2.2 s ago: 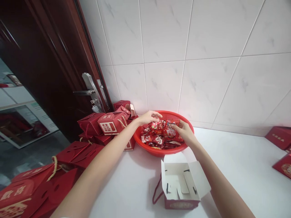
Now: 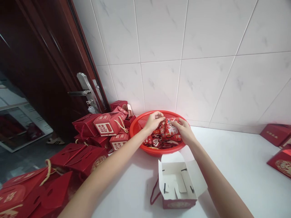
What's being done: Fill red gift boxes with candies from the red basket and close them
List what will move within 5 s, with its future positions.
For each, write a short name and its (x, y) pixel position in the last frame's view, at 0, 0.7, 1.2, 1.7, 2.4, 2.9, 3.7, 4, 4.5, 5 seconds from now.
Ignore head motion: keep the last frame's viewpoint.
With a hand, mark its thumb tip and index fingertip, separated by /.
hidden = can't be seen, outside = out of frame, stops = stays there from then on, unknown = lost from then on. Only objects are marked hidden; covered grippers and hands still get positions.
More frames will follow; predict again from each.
bunch of red wrapped candies: (170, 127) (170, 128) (172, 125) (173, 125) (173, 126) (173, 125) (174, 125) (174, 125) (176, 125) (191, 129)
left hand: (166, 118)/(163, 118) (169, 122)/(167, 120) (154, 125)/(150, 126) unknown
right hand: (170, 120)/(170, 120) (168, 123)/(168, 119) (170, 121)/(171, 117) (171, 121)/(172, 117) (171, 120)/(173, 117) (171, 120)/(172, 117) (173, 118)/(173, 117) (173, 118)/(172, 118) (176, 118)/(174, 117) (189, 123)/(185, 121)

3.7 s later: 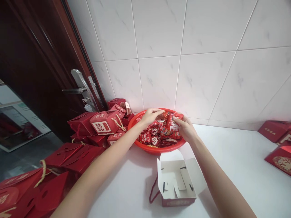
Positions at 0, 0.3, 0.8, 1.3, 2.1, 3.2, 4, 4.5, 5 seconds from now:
red gift box with dark red cord handles: (177, 183) (177, 183) (177, 183) (177, 183) (177, 183) (177, 183) (177, 183) (179, 188) (180, 197)
bunch of red wrapped candies: (173, 122) (173, 123) (176, 123) (190, 127) (210, 156) (196, 152) (204, 151) (198, 154) (188, 157)
left hand: (166, 113)/(166, 116) (156, 131)/(156, 130) (154, 132)/(156, 125) (170, 130)/(168, 120) (174, 152)/(179, 142) (186, 154)/(187, 136) (178, 155)/(183, 150) (171, 169)/(172, 160) (187, 157)/(186, 159)
right hand: (172, 116)/(172, 115) (172, 116)/(172, 115) (175, 116)/(173, 115) (188, 121)/(184, 118) (204, 151)/(200, 141) (193, 147)/(186, 136) (197, 144)/(197, 140) (192, 147)/(188, 140) (186, 152)/(186, 143)

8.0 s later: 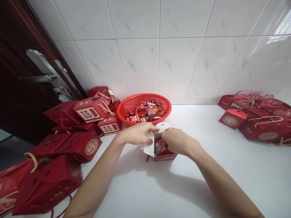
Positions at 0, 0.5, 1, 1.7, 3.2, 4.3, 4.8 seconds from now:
right hand: (171, 142)/(166, 146) (173, 142)/(169, 148) (164, 150)/(168, 151) (178, 136)/(180, 138) (178, 136)/(175, 134) (169, 145)/(167, 143) (170, 141)/(168, 137)

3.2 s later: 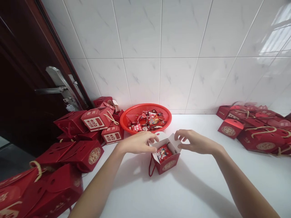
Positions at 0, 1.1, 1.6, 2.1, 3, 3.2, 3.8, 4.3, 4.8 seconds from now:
left hand: (157, 150)/(158, 146) (158, 145)/(157, 130) (160, 143)/(163, 146) (163, 149)/(162, 147) (165, 150)/(163, 147) (165, 150)/(165, 146) (156, 156)/(157, 143) (150, 148)/(156, 144) (167, 144)/(167, 136)
right hand: (179, 145)/(176, 143) (171, 154)/(168, 152) (172, 150)/(170, 146) (171, 148)/(169, 141) (185, 136)/(186, 142) (174, 149)/(172, 148) (173, 151)/(169, 152) (173, 151)/(168, 147) (169, 143)/(168, 145)

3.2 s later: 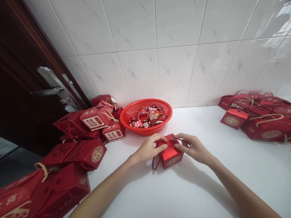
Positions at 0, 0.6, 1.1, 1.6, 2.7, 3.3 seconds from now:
red gift box with dark red cord handles: (170, 152) (168, 153) (167, 153) (168, 156) (175, 145) (175, 151)
left hand: (167, 144)/(166, 141) (158, 151)/(158, 138) (151, 144)/(157, 140) (168, 139)/(168, 131) (175, 136)/(169, 130) (170, 145)/(173, 140)
right hand: (176, 143)/(173, 142) (175, 145)/(171, 146) (175, 146)/(170, 141) (170, 138)/(169, 139) (169, 123)/(172, 125) (170, 136)/(176, 135)

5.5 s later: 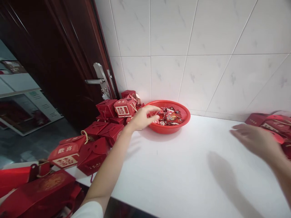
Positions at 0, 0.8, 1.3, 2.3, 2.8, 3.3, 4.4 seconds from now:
red gift box with beige rope handles: (125, 108) (127, 105) (179, 132) (173, 145) (173, 146) (174, 147) (175, 149)
left hand: (159, 116)/(161, 110) (131, 101)/(123, 97) (181, 145)/(174, 130) (165, 138)/(164, 137) (164, 139)/(167, 135) (162, 142)/(168, 136) (170, 130)/(168, 133)
right hand: (232, 131)/(234, 132) (180, 152)/(176, 155) (182, 132)/(186, 113) (188, 146)/(183, 141) (190, 151)/(184, 144) (187, 150)/(183, 149) (187, 154)/(176, 145)

